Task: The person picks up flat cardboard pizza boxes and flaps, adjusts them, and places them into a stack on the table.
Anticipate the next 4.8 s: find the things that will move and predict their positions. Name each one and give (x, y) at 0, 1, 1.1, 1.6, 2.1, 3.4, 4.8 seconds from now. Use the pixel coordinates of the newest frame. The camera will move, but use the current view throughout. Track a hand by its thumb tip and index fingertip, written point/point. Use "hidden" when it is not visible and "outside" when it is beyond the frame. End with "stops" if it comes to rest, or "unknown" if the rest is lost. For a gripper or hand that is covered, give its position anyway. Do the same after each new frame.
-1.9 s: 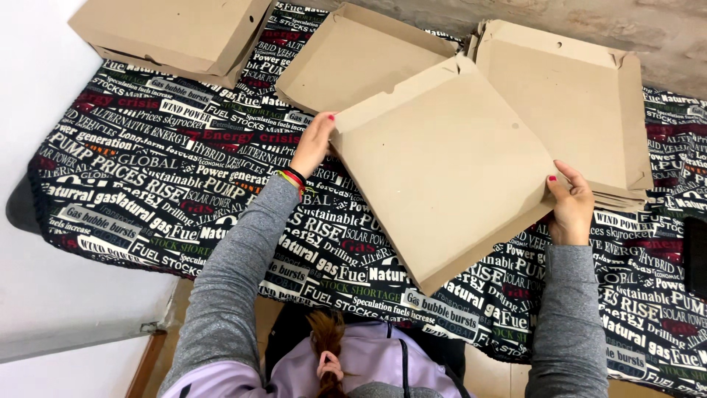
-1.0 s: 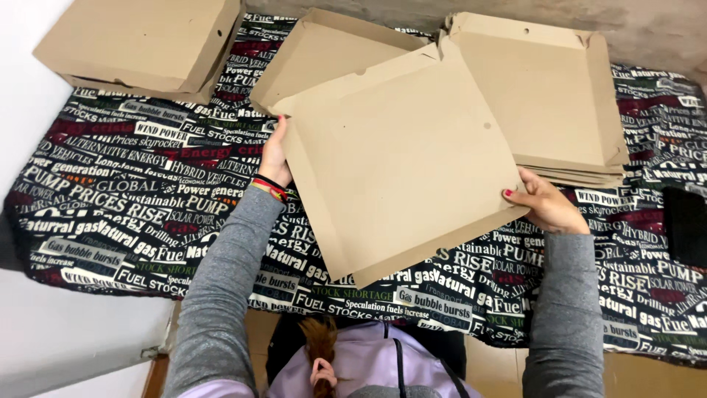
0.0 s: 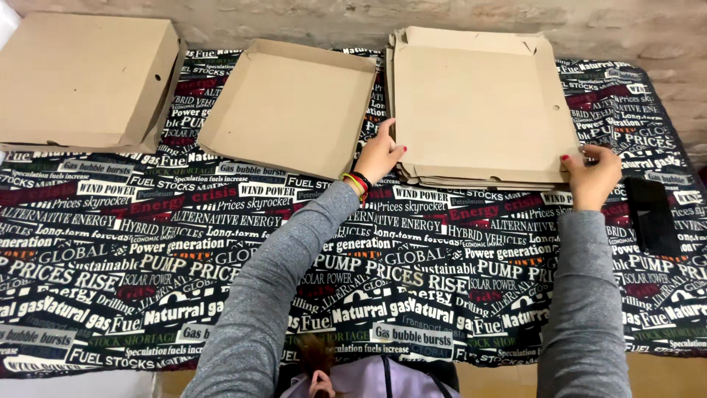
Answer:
brown cardboard pizza box base: (289, 108) (291, 127) (293, 137) (281, 253) (291, 271) (341, 296) (346, 302)
left hand: (404, 148)/(394, 119) (304, 194)/(311, 189) (320, 206)/(323, 202) (272, 325)/(285, 331) (194, 250)/(177, 224) (260, 218)/(260, 194) (272, 216)/(272, 207)
right hand: (566, 154)/(584, 146) (473, 183)/(480, 167) (428, 201)/(427, 186) (392, 214)/(403, 191) (390, 245)/(399, 244) (431, 202)/(431, 200) (421, 213)/(421, 200)

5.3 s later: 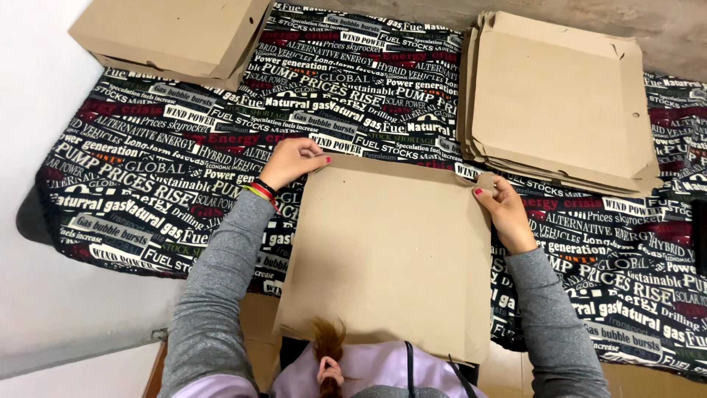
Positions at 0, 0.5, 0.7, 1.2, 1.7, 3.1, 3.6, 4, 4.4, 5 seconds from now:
brown cardboard pizza box base: (389, 254) (390, 257) (393, 249) (402, 248) (400, 245) (390, 246) (394, 237) (436, 185) (563, 88) (564, 85)
left hand: (329, 161)/(326, 159) (331, 152)/(323, 159) (310, 133)/(324, 146) (334, 166)/(337, 149) (328, 153)/(336, 144) (331, 148)/(334, 147) (323, 137)/(327, 138) (343, 90)/(352, 90) (462, 113)/(462, 92) (470, 118)/(463, 97)
right hand: (474, 189)/(476, 178) (471, 190)/(473, 179) (481, 185)/(481, 177) (492, 181)/(493, 173) (492, 180)/(493, 174) (486, 179)/(486, 184) (495, 202)/(490, 195) (528, 247)/(521, 234) (639, 158)/(644, 143) (650, 136)/(668, 121)

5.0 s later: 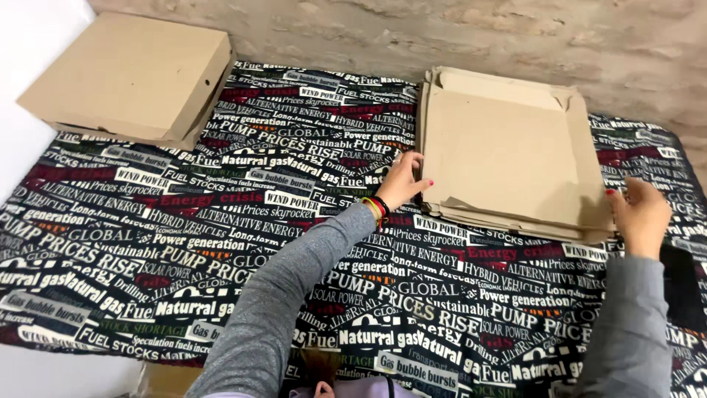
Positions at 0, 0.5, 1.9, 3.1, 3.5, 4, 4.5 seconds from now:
brown cardboard pizza box base: (510, 153) (511, 168) stops
brown cardboard pizza box lid: (127, 75) (127, 75) (116, 67) (155, 60) (326, 247) (329, 258) (324, 199)
left hand: (428, 178)/(420, 157) (193, 137)/(185, 107) (147, 89)/(170, 68) (84, 129)/(103, 92) (239, 314)/(246, 312) (247, 331)/(258, 311) (199, 195)/(225, 183)
right hand: (604, 192)/(619, 178) (506, 234)/(534, 200) (455, 285)/(463, 252) (450, 281)/(458, 246) (449, 297)/(426, 272) (432, 303)/(421, 280) (410, 286)/(407, 268)

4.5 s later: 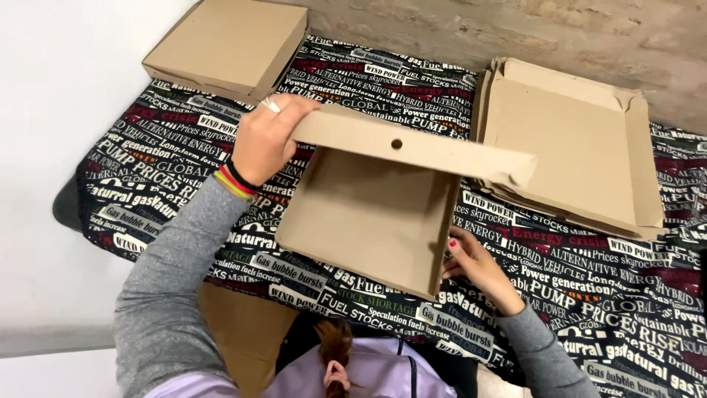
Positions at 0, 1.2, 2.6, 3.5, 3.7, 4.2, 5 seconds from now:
brown cardboard pizza box lid: (392, 142) (364, 85) stops
brown cardboard pizza box base: (370, 216) (407, 261) (396, 263) (417, 253) (413, 243) (440, 228) (560, 133)
left hand: (292, 118)/(317, 109) (331, 136)/(312, 121) (343, 157)/(350, 157) (330, 138)/(362, 170) (351, 165)/(352, 164) (363, 180)/(370, 173) (470, 157)/(462, 115)
right hand: (455, 237)/(450, 228) (495, 293)/(494, 271) (481, 223)/(497, 188) (502, 215)/(519, 191) (512, 212)/(532, 191) (539, 206)/(544, 198) (644, 220)/(658, 205)

